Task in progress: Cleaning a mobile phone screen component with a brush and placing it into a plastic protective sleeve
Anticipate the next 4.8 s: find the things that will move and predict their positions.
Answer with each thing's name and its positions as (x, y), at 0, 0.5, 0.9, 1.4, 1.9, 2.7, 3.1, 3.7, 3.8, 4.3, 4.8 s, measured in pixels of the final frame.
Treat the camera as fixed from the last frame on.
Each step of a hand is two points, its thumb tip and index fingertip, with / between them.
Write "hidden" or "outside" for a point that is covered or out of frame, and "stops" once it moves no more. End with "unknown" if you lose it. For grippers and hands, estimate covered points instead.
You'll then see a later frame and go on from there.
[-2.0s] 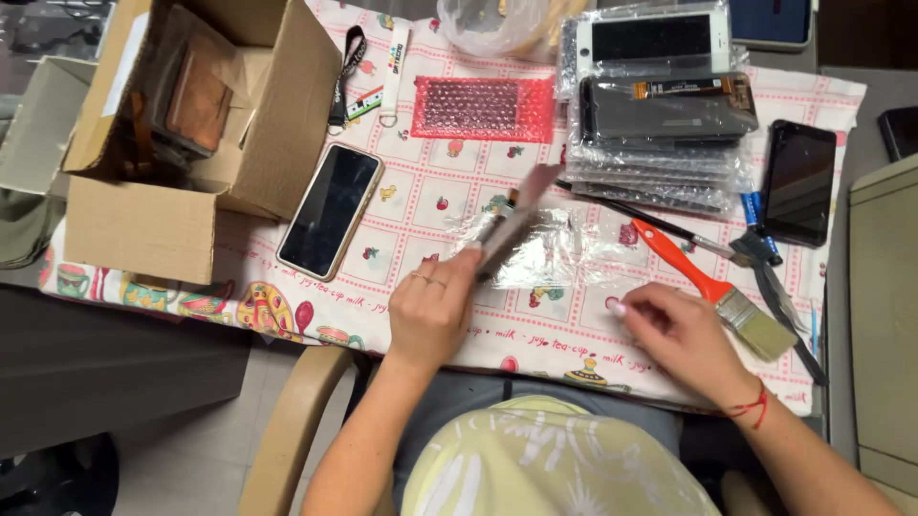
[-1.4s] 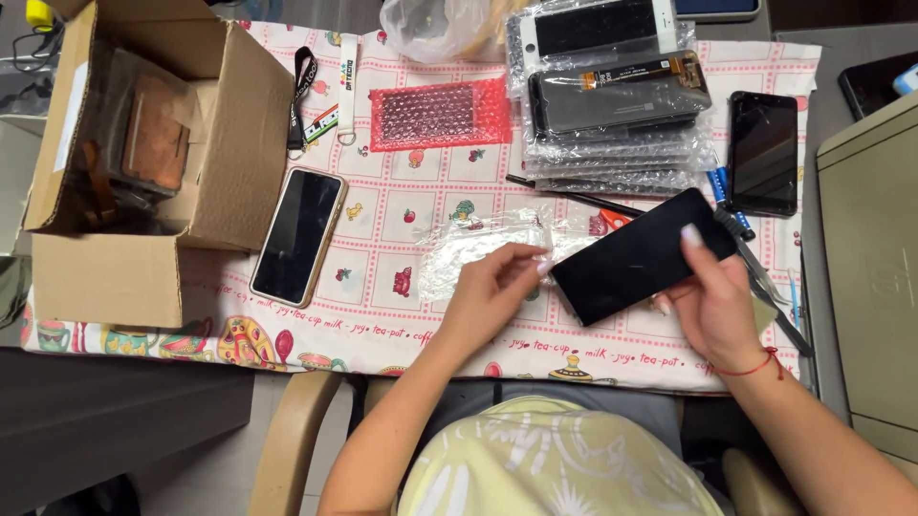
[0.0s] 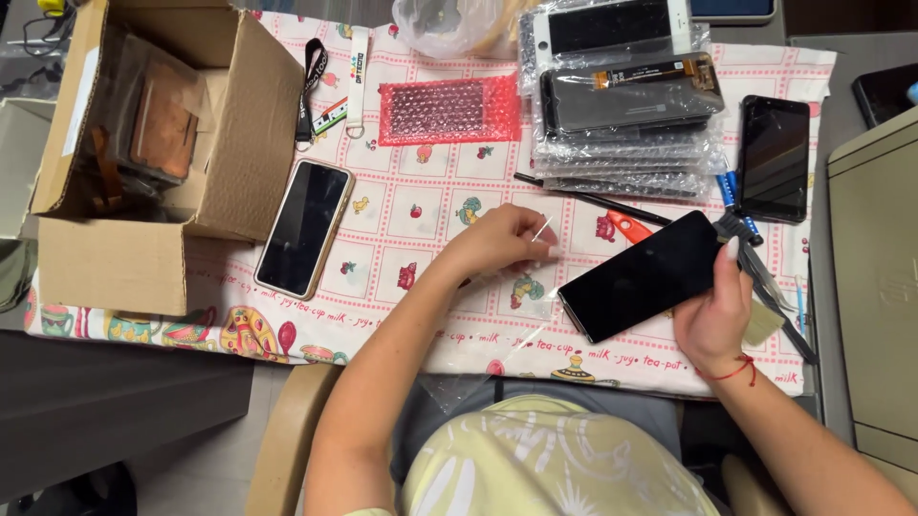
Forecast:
black phone screen: (641, 277) (772, 226) (868, 191) (874, 198) (852, 218) (801, 244) (712, 262) (639, 268) (628, 268) (564, 275) (546, 306)
clear plastic sleeve: (488, 315) (534, 312) (620, 291) (640, 295) (602, 312) (622, 300) (627, 296) (646, 276) (639, 275) (549, 273) (542, 277)
left hand: (560, 252)/(550, 253) (586, 253)/(584, 251) (641, 255)/(649, 229) (670, 242)/(670, 221) (636, 245)/(646, 222) (637, 240)/(655, 231) (648, 248)/(664, 240) (638, 236)/(665, 234) (628, 239)/(654, 234) (559, 303)/(551, 189) (522, 269)/(527, 282)
right hand: (734, 244)/(700, 254) (899, 247)/(809, 215) outside outside outside outside (818, 258)/(808, 250) (674, 285)/(708, 245) (660, 294)/(729, 229) (609, 255)/(600, 248) (582, 263)/(582, 259)

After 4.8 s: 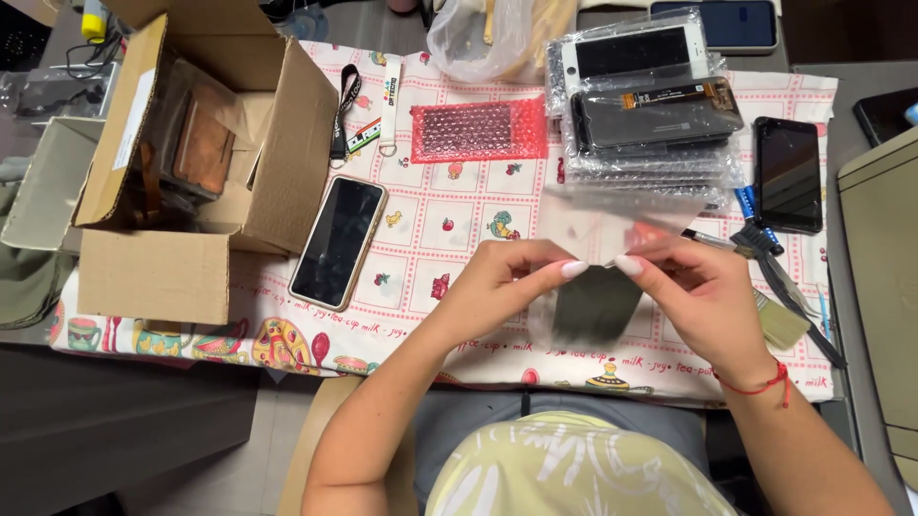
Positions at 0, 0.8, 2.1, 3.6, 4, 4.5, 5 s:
black phone screen: (595, 305) (587, 314) (603, 315) (697, 113) stops
clear plastic sleeve: (602, 272) (597, 278) (600, 310) (694, 114) stops
silver screen panel with dark back: hidden hidden hidden hidden hidden (189, 88) (492, 203)
clear plastic sleeve: hidden hidden hidden hidden hidden (194, 89) (495, 200)
left hand: (576, 269)/(577, 282) (548, 277)/(547, 273) (546, 317)/(551, 311) (236, 200)/(234, 201) (269, 160)/(270, 154) (152, 121)/(168, 130) (457, 260)/(464, 253)
right hand: (625, 266)/(624, 262) (617, 276)/(621, 265) (620, 317)/(631, 313) (536, 213)/(532, 215) (468, 290)/(472, 292) (475, 291)/(478, 293) (594, 182)/(544, 174)

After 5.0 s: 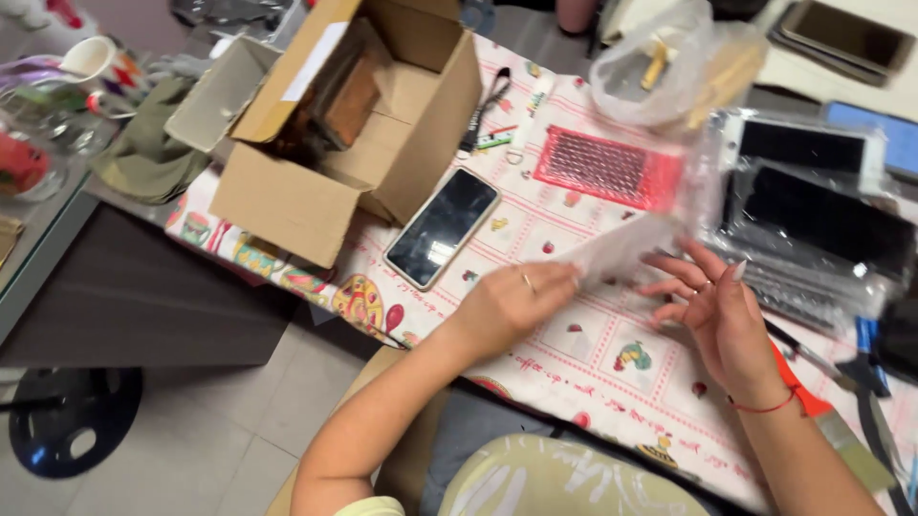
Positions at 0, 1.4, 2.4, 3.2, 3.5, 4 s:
silver screen panel with dark back: (620, 251) (608, 344) (586, 339) (794, 343) (693, 329) (648, 314)
clear plastic sleeve: (624, 249) (642, 337) (616, 345) (583, 285) (600, 268) (598, 292)
left hand: (565, 292)/(573, 288) (569, 331)/(568, 332) (553, 310)/(561, 297) (522, 295)/(540, 291) (581, 370)/(580, 328) (585, 379)/(587, 361)
right hand: (731, 267)/(674, 238) (754, 323)/(764, 320) (671, 410)/(637, 357) (864, 378)/(872, 363) (769, 348)/(770, 326) (650, 381)/(644, 360)

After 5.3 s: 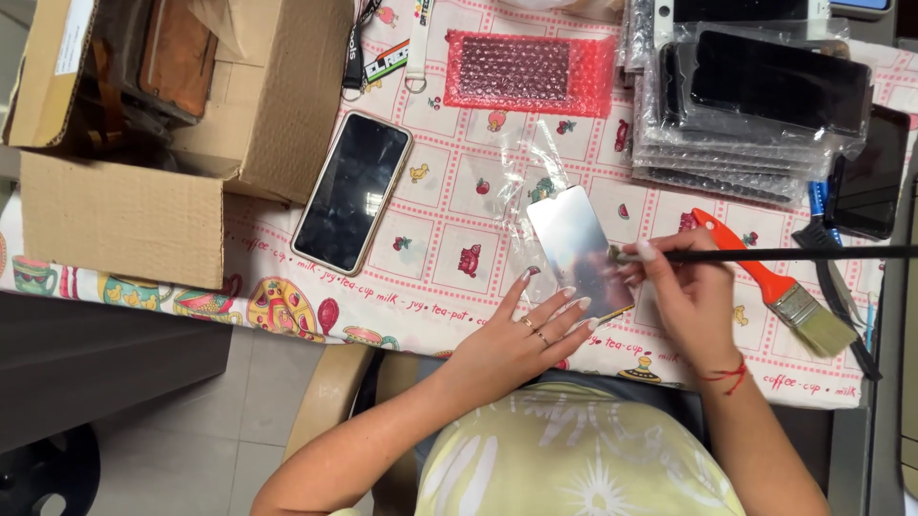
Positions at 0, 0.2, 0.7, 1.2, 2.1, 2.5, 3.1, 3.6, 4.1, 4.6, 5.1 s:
thin black paintbrush: (760, 254) (745, 268) (703, 299) (752, 271) (689, 213) (672, 139) (656, 176) (661, 208) (651, 235) (708, 303) (701, 336)
right hand: (641, 246)/(647, 252) (617, 277)/(624, 281) (636, 286)/(640, 289) (639, 279)/(643, 285) (581, 237)/(585, 244) (578, 190)/(579, 191) (563, 213)/(566, 214) (567, 208)/(566, 210) (556, 240)/(554, 247) (616, 258)/(614, 260) (630, 318)/(628, 322)

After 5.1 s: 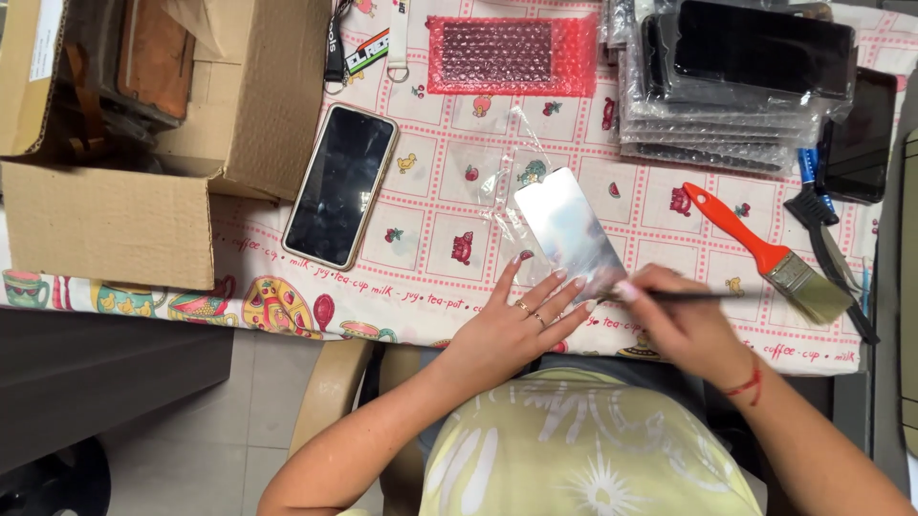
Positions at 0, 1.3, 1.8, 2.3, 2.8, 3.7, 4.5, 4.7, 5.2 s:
silver screen panel with dark back: (569, 234) (586, 318) (552, 267) (542, 242) (575, 262) (596, 261) (591, 261) (578, 251) (571, 252)
clear plastic sleeve: (508, 193) (508, 193) (508, 193) (545, 259) (584, 270) (594, 261) (594, 261) (586, 255) (575, 256)
thin black paintbrush: (688, 295) (675, 214) stops
wide orange-handled brush: (769, 257) (769, 257) (769, 257) (769, 257) (769, 257) (769, 257) (795, 245) (864, 241) (820, 266)
left hand: (562, 337)/(592, 309) (580, 373)/(584, 359) (502, 260)/(503, 254) (503, 257)/(480, 207) (525, 284)/(508, 230) (543, 307)/(545, 255) (549, 306)/(556, 243) (551, 301)/(546, 261) (547, 333)/(542, 281)
right hand: (623, 294)/(622, 298) (570, 248)/(554, 216) (648, 232)/(639, 208) (585, 358)/(583, 337) (695, 281)/(675, 276) (771, 238)/(756, 202) (778, 263)/(807, 247) (802, 251)/(842, 260) (801, 237)/(801, 230)

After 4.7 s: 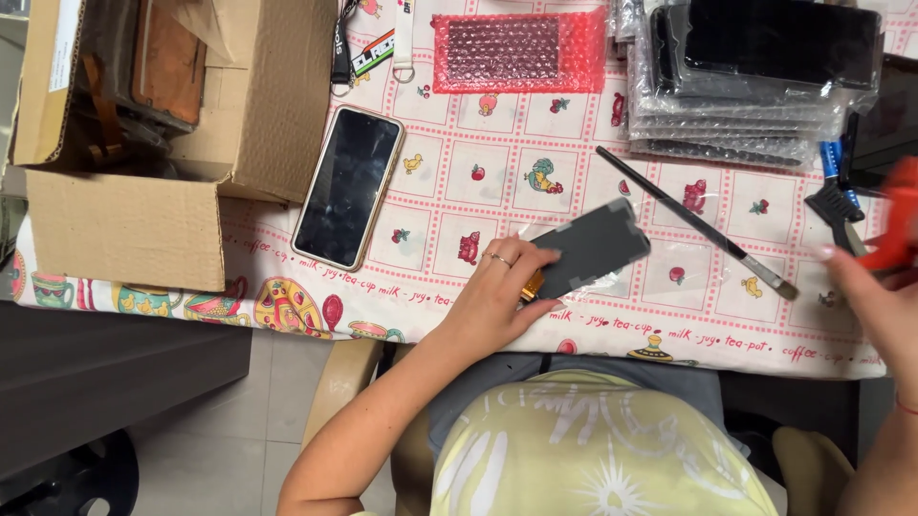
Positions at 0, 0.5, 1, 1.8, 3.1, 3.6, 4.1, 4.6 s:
silver screen panel with dark back: (588, 249) (581, 250) (567, 245) (551, 262) (565, 247) (575, 236) (572, 239) (570, 244)
clear plastic sleeve: (595, 254) (582, 255) (554, 246) stops
wide orange-handled brush: (895, 236) (853, 270) (594, 295) (589, 240) (665, 226) (592, 320) (593, 327) (644, 279)
left hand: (560, 300)/(555, 260) (556, 333)/(552, 280) (544, 346)/(533, 305) (512, 333)/(533, 307) (497, 336)/(536, 300) (507, 339)/(546, 325) (500, 344)/(553, 320) (491, 347)/(554, 317)
right hand: (827, 248)/(871, 256) (823, 233)/(824, 226) (564, 300)/(582, 286) (598, 238)/(598, 235) (662, 217)/(658, 219) (572, 323)/(582, 321) (571, 317)/(588, 324) (623, 271)/(617, 270)

